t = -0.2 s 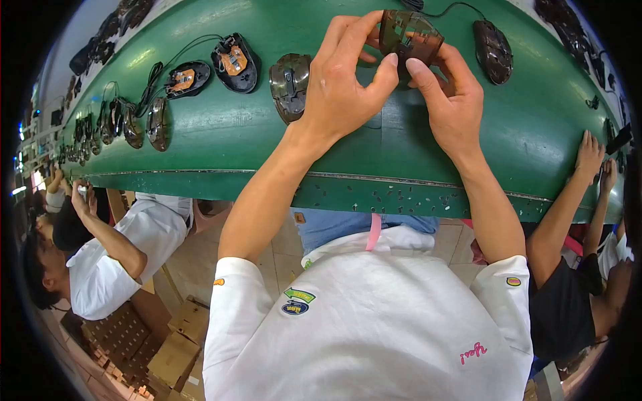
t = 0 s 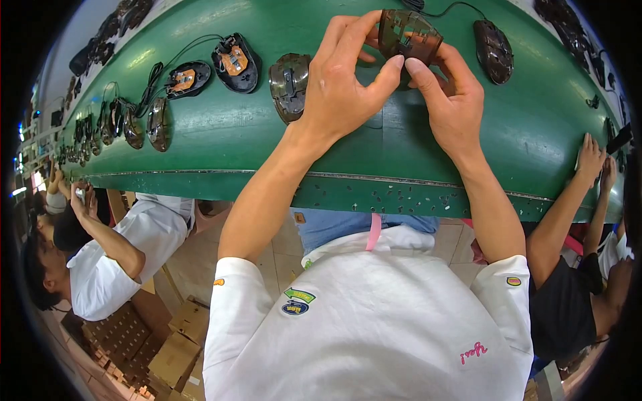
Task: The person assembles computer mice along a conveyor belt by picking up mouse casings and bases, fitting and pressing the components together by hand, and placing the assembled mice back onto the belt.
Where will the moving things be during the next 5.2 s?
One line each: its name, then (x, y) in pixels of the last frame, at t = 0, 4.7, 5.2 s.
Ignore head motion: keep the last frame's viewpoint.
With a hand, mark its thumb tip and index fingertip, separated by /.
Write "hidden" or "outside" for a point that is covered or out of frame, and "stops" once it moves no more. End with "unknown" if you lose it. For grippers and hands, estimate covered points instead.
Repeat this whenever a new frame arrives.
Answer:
translucent brown mouse top shell: (409, 40) (384, 35) (382, 35)
left hand: (393, 62)/(383, 11) (368, 59)/(352, 14) (366, 60)/(350, 14)
right hand: (408, 69)/(409, 42) (389, 63)/(390, 36) (386, 64)/(385, 35)

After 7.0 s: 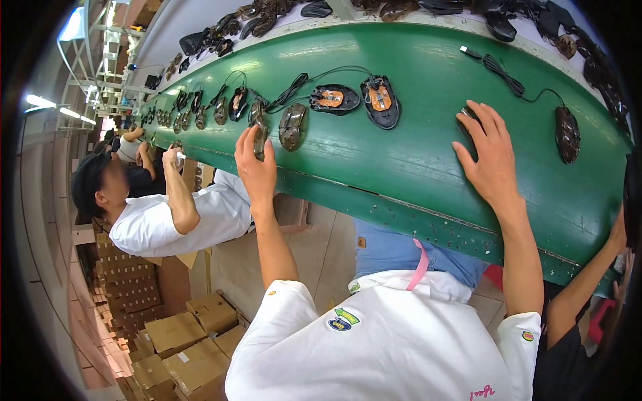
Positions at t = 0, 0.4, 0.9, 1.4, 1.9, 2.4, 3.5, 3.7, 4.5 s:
translucent brown mouse top shell: (467, 122) (467, 127) (467, 123) (460, 124) (404, 114) (402, 115) (406, 119) (407, 123) (385, 193)
translucent brown mouse top shell: (259, 136) (268, 124) (278, 130) stops
black wired mouse base with circuit board: (380, 101) (380, 101) (380, 102) (411, 119) (411, 119) (416, 123) (419, 128) (416, 129) (385, 202)
left hand: (271, 145)/(260, 127) (274, 122)/(263, 108) (377, 134)/(378, 113) (425, 199)/(433, 185) (409, 203)/(413, 192) (410, 203)/(409, 193) (404, 205)/(404, 193) (394, 197)/(395, 171) (367, 207)/(389, 167)
right hand: (463, 143)/(463, 117) (463, 142)/(462, 118) (464, 136)/(461, 114) (452, 140)/(453, 114) (410, 133)/(400, 110) (410, 137)/(399, 120) (416, 142)/(405, 124) (416, 142)/(405, 124) (376, 226)/(374, 211)

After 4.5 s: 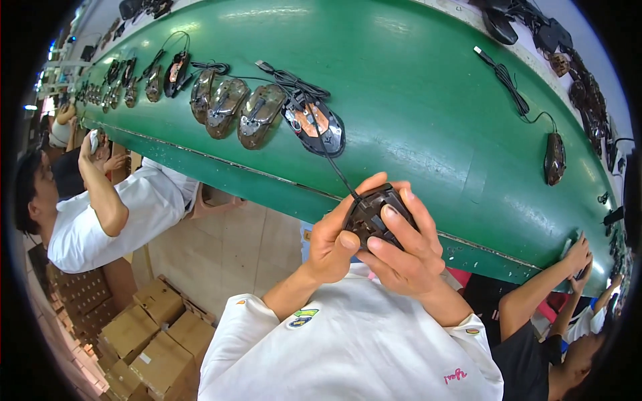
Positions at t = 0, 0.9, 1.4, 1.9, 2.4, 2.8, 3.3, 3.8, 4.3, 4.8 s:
translucent brown mouse top shell: (381, 217) (368, 214) (407, 240) (403, 261) (389, 273) (386, 261) (473, 154) (465, 149) stops
translucent brown mouse top shell: (261, 115) (261, 115) (261, 115) (261, 115) (261, 115) (261, 115) (261, 115) (260, 114) (272, 133) (311, 133)
black wired mouse base with circuit board: (375, 221) (360, 217) (398, 242) (396, 265) (384, 278) (381, 266) (469, 156) (462, 151) stops
left hand: (360, 236)/(382, 177) (341, 183)/(373, 177) (378, 232)/(374, 211) (382, 259)/(393, 239) (371, 267)/(380, 248) (370, 266)/(376, 240) (304, 189)/(306, 166) (259, 143)/(249, 116) (288, 151)/(264, 125) (320, 182)/(312, 156)
right hand: (360, 245)/(366, 238) (374, 256)/(372, 236) (405, 249)/(410, 224) (391, 265)/(402, 240) (383, 267)/(392, 262) (388, 259)/(394, 248) (475, 185)/(482, 171) (460, 198)/(461, 189) (418, 202)/(416, 194) (358, 184)/(357, 159)

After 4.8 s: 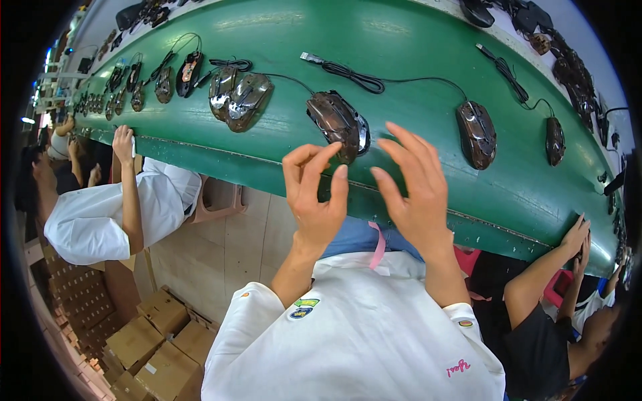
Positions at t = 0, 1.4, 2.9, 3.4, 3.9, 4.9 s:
translucent brown mouse top shell: (334, 124) (329, 147) (322, 198) (308, 202) (298, 204) (299, 210)
black wired mouse base with circuit board: (351, 128) (328, 142) (311, 201) (296, 204) (287, 206) (287, 213)
left hand: (344, 172)/(338, 145) (312, 167)/(302, 131) (311, 249)/(299, 158) (299, 256)/(284, 161) (293, 260)/(277, 166) (303, 263)/(280, 165)
right hand: (382, 171)/(382, 146) (349, 183)/(340, 153) (349, 247)/(326, 237) (338, 250)/(313, 242) (332, 252)/(304, 243) (330, 253)/(304, 246)

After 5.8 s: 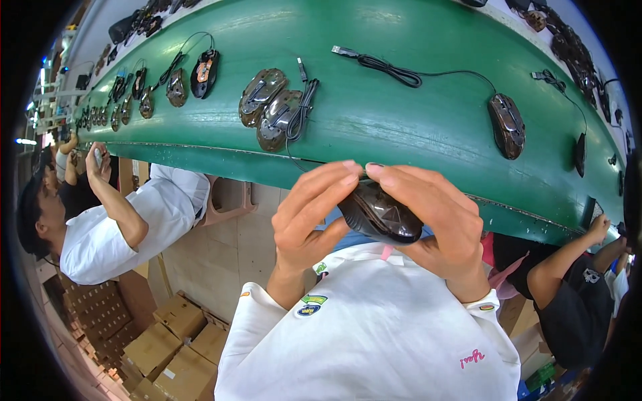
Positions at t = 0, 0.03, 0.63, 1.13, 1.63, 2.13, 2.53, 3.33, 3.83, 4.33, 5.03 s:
translucent brown mouse top shell: (381, 211) (381, 212) (372, 233) (367, 241) (364, 240) (360, 239) (461, 125) (476, 129) stops
black wired mouse base with circuit board: (375, 219) (375, 220) (366, 241) (361, 249) (357, 249) (352, 247) (454, 128) (471, 131) stops
left hand: (357, 208)/(346, 176) (359, 211)/(350, 180) (360, 225)/(346, 200) (358, 231)/(351, 210) (353, 230)/(347, 215) (353, 223)/(347, 208) (308, 172)/(302, 144) (307, 155)/(311, 137) (422, 166)/(442, 166) (437, 149)/(454, 148) (439, 131)/(450, 129)
right hand: (380, 217)/(379, 193) (379, 220)/(380, 196) (370, 229)/(373, 216) (366, 230)/(358, 219) (364, 229)/(351, 220) (361, 224)/(351, 218) (464, 148)/(458, 129) (457, 162)/(451, 137) (306, 235)/(307, 232) (298, 239)/(302, 239) (306, 244)/(313, 248)

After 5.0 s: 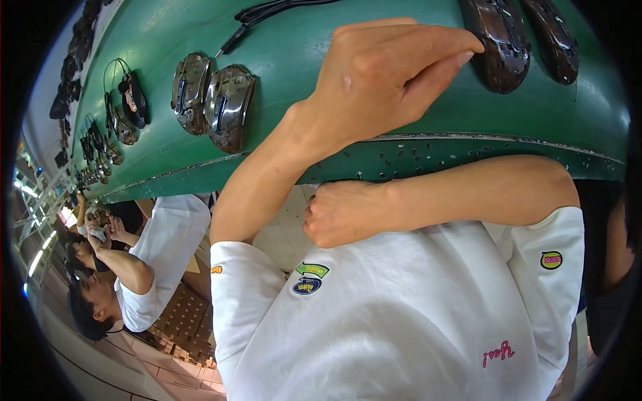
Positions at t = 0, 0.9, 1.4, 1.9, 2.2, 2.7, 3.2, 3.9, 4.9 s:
left hand: (456, 59)/(473, 56) (439, 216)/(449, 204) (414, 210)/(438, 199) (412, 213)/(433, 202) (436, 201)/(448, 187) (411, 67)/(418, 65) (364, 16)/outside (354, 44)/outside (283, 11)/(318, 4)
right hand: (325, 220)/(334, 221) (417, 172)/(415, 176) (378, 178)/(376, 176) (347, 173)/(348, 168) (341, 178)/(342, 174) (311, 226)/(320, 223) (317, 224)/(324, 221) (313, 222)/(320, 221) (306, 219)/(311, 217)

